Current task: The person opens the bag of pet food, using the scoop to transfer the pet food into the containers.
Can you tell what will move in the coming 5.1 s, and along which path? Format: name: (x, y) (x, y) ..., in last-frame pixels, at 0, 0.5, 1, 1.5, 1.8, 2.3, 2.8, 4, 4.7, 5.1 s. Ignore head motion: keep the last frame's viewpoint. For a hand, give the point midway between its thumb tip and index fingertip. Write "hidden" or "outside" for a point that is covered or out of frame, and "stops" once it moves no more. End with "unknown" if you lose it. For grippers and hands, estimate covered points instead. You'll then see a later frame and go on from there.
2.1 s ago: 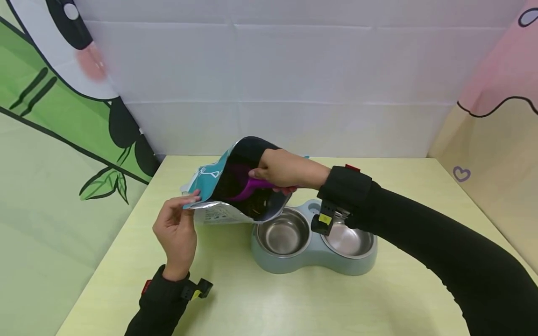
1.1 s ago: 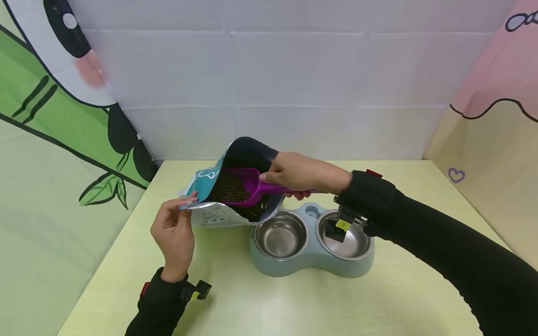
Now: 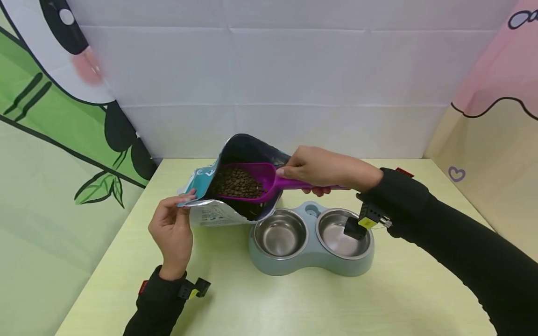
purple plastic scoop: (266, 183) (270, 181) (274, 179) (279, 176) (283, 173) (285, 170) (290, 164) (324, 158) (343, 161) (354, 163)
right hand: (276, 181) (281, 181) (286, 179) (292, 176) (297, 173) (298, 169) (304, 165) (339, 162) (358, 164) (370, 168)

